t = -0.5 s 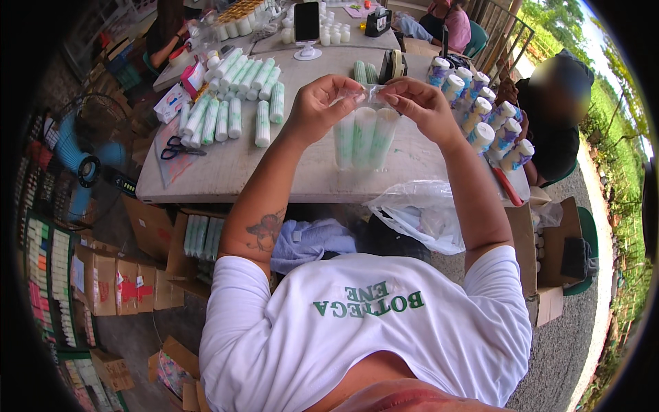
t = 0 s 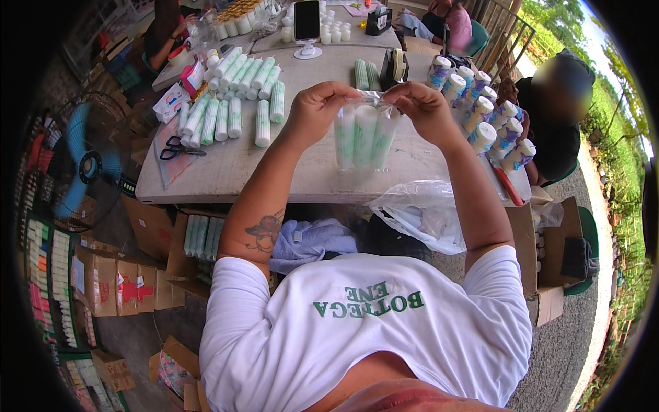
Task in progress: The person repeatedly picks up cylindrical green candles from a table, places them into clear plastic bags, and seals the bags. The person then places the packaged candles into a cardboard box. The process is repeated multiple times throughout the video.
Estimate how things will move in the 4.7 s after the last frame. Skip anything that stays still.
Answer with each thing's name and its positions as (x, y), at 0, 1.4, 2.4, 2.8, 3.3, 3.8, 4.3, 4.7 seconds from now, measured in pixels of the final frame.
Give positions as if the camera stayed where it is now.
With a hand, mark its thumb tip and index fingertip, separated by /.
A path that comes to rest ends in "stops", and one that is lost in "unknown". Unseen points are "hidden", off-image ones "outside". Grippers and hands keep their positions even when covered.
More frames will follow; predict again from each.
strip of clear tape: hidden hidden hidden hidden hidden (404, 100) (375, 113) (386, 120)
left hand: (348, 98)/(356, 96) (366, 119)/(370, 110) (355, 131)/(361, 111) (357, 131)/(359, 118) (366, 133)/(360, 123) (362, 132)/(356, 122) (362, 131)/(357, 123) (359, 129)/(355, 117)
right hand: (393, 100)/(385, 97) (383, 110)/(381, 106) (398, 131)/(387, 116) (401, 146)/(391, 122) (409, 77)/(409, 83) (404, 96)/(404, 97) (383, 106)/(389, 115) (404, 103)/(398, 111)

